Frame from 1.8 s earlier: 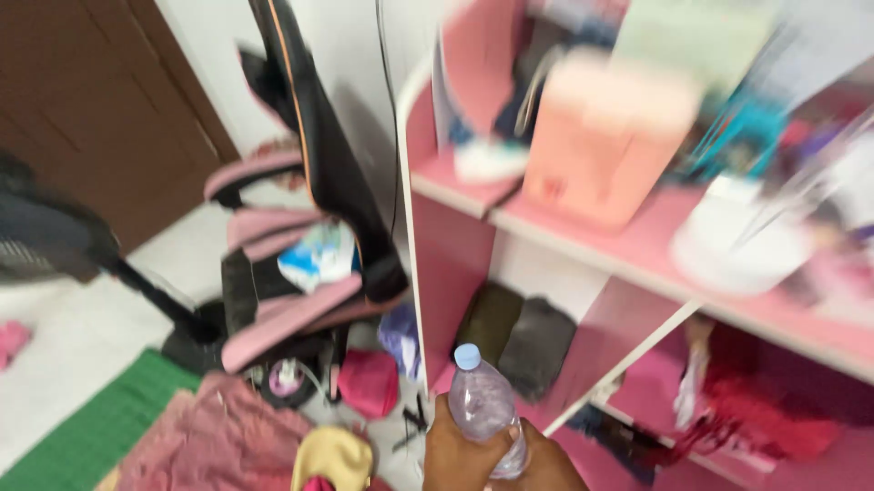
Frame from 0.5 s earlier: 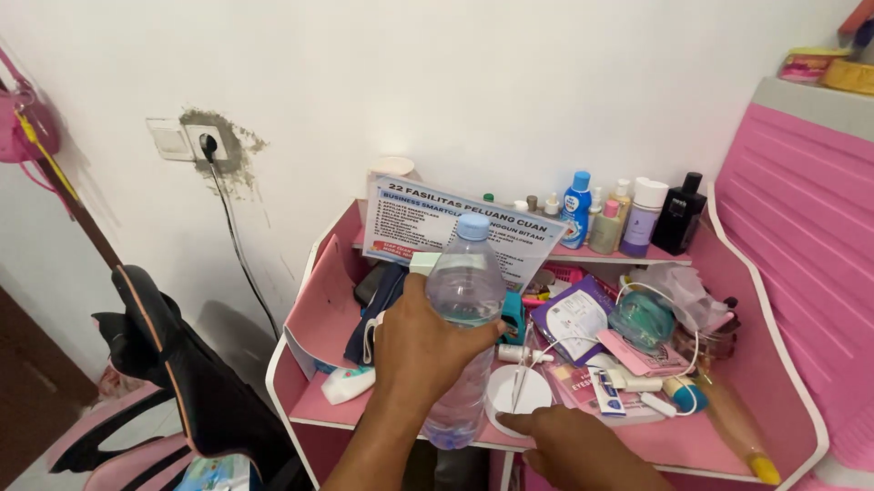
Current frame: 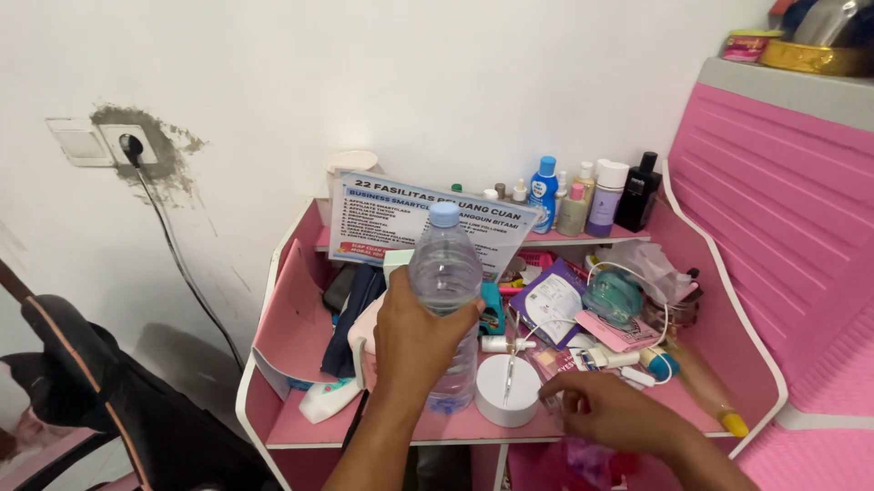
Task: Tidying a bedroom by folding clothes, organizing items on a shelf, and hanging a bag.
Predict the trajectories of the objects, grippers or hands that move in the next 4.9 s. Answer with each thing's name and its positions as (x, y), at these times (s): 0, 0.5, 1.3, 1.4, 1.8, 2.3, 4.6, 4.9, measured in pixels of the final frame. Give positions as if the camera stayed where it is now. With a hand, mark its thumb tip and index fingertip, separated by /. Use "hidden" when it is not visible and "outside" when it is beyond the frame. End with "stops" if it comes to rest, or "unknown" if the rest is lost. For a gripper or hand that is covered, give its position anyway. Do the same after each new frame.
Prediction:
clear plastic water bottle: (445, 311) (442, 310) (485, 380) (485, 380) hidden hidden hidden hidden
translucent magenta plastic item: (595, 461) (551, 311) (613, 430) hidden hidden hidden hidden hidden
left hand: (483, 304)/(423, 280) (454, 309)/(383, 268) outside outside unknown
right hand: (562, 425)/(542, 399) (570, 338)/(574, 303) outside outside outside outside outside outside

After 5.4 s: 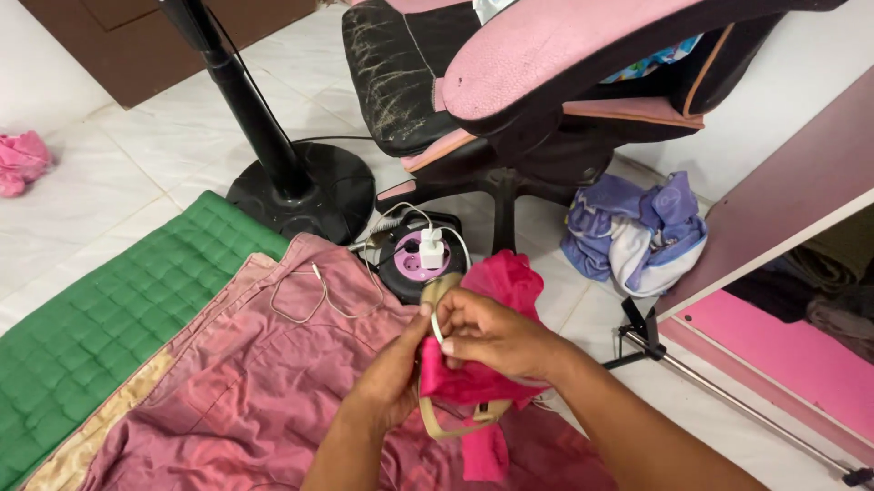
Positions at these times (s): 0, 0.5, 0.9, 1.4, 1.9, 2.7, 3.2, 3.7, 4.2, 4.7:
beige handbag: (444, 307) (389, 295) (363, 320) (365, 315) (356, 315) (343, 297) hidden hidden hidden hidden
pink mesh zip pouch: (489, 334) (426, 355) (408, 364) (409, 367) (402, 382) (409, 367) (255, 362) hidden hidden hidden
small pink cloth with white patch: (536, 369) (536, 369) (536, 369) (518, 291) (392, 317) (388, 308) hidden hidden hidden hidden
small rolled pink cloth: (483, 453) (483, 453) (483, 453) (483, 453) (483, 453) (490, 378) (459, 285) hidden hidden hidden
left hand: (419, 311)/(453, 326) (363, 322)/(372, 328) (362, 330)/(359, 348) (363, 334)/(365, 329) (382, 318)/(392, 335) (368, 343)/(383, 332) unknown
right hand: (449, 342)/(442, 326) (541, 286)/(558, 250) (522, 407)/(527, 395) (542, 293)/(537, 275) (424, 345)/(396, 315) (491, 389)/(479, 356) (465, 105)/(380, 154) unknown

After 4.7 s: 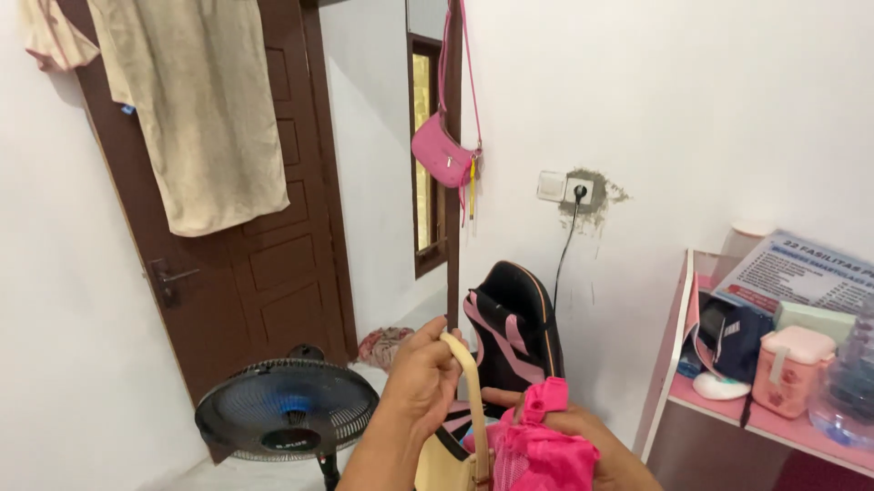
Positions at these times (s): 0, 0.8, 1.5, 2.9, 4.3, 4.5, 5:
beige handbag: (451, 457) (296, 350) (201, 228) (243, 177) (413, 86) (428, 59) (444, 21)
pink mesh zip pouch: (533, 464) (408, 326) (289, 212) (276, 177) (407, 111) (423, 98) (434, 63)
small pink cloth with white patch: (544, 401) (398, 220) (312, 95) (307, 106) (413, 44) (422, 21) outside
left hand: (448, 351)/(448, 318) (269, 251)/(266, 257) (175, 119)/(168, 132) (227, 136)/(237, 136) (375, 43)/(386, 47) (388, 19)/(399, 26) outside
right hand: (523, 419)/(484, 401) (380, 239)/(371, 236) (285, 108)/(280, 110) (295, 98)/(292, 99) (405, 53)/(414, 61) (417, 33)/(427, 41) (424, 9)/(433, 19)

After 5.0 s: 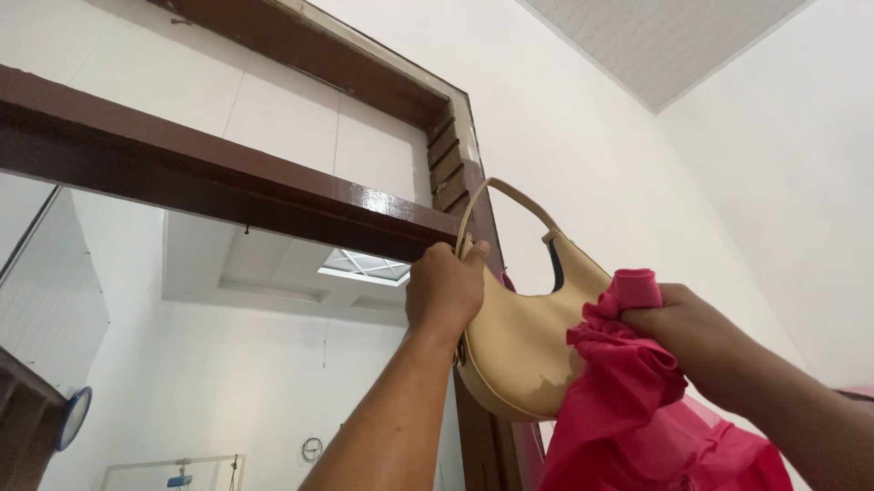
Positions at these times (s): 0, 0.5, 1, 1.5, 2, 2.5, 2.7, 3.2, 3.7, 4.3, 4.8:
beige handbag: (526, 341) (543, 402) outside outside (528, 362) (523, 380) (542, 374) (510, 372) (510, 372) hidden hidden
pink mesh zip pouch: (649, 436) (647, 474) outside outside (665, 452) outside outside outside outside hidden hidden
small pink cloth with white patch: (628, 293) (632, 369) outside (653, 455) (642, 323) (649, 354) (660, 358) (774, 426) outside hidden hidden
left hand: (487, 246)/(467, 272) (505, 309)/(487, 333) (499, 453)/(464, 470) (466, 376)/(442, 404) (483, 268)/(465, 286) (484, 315)/(440, 312) (515, 338)/(478, 313) outside outside unknown
right hand: (613, 307)/(604, 333) (621, 388)/(612, 403) outside outside/(647, 481) (630, 337)/(619, 347) (642, 378)/(635, 389) (640, 380)/(628, 396) (745, 444)/(732, 445) outside unknown

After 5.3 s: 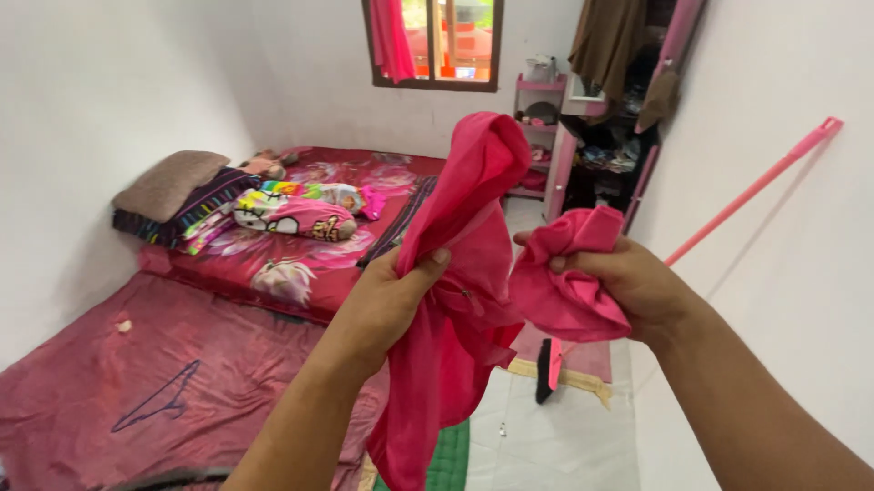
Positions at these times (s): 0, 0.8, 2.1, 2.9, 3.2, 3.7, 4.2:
pink mesh zip pouch: (448, 300) (483, 183) (528, 113) (524, 88) (529, 81) (521, 98) (516, 111)
small pink cloth with white patch: (576, 248) (555, 175) (542, 103) (535, 81) (536, 77) (528, 94) (520, 111)
left hand: (442, 251)/(459, 252) (476, 167)/(479, 177) (528, 101)/(532, 106) (524, 79)/(524, 83) (530, 75)/(528, 76) (515, 91)/(513, 93) (500, 108)/(499, 109)
right hand: (560, 262)/(535, 239) (544, 181)/(530, 174) (544, 107)/(537, 88) (536, 84)/(532, 78) (539, 79)/(537, 73) (528, 96)/(529, 100) (528, 108)/(525, 111)

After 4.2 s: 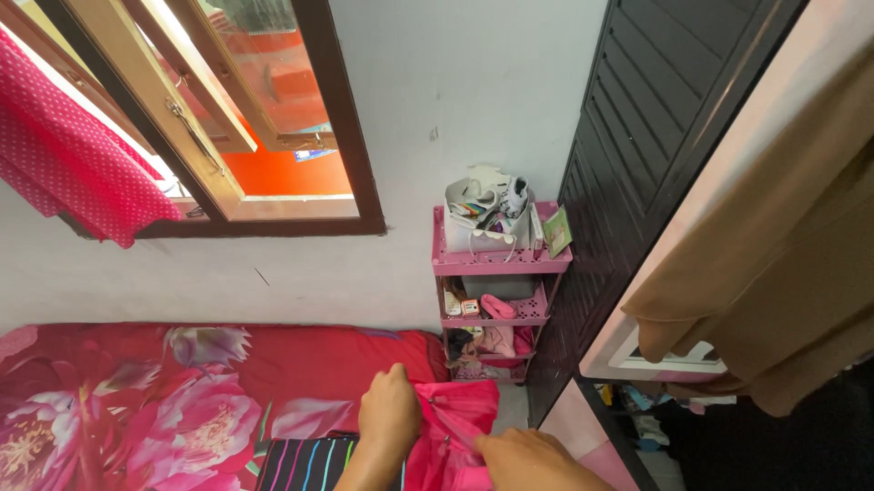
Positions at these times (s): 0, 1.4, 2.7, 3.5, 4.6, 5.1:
pink mesh zip pouch: (453, 430) (468, 434) (513, 422) (518, 360) (517, 414) (498, 350)
left hand: (401, 385)/(399, 379) (449, 387)/(448, 388) (504, 361)/(494, 364) (434, 290)/(433, 298) (477, 320)/(466, 340) (463, 332)/(450, 329)
right hand: (495, 475)/(485, 456) (468, 428)/(465, 415) (517, 356)/(500, 355) (609, 316)/(612, 304) (496, 337)/(500, 326) (519, 252)/(517, 249)

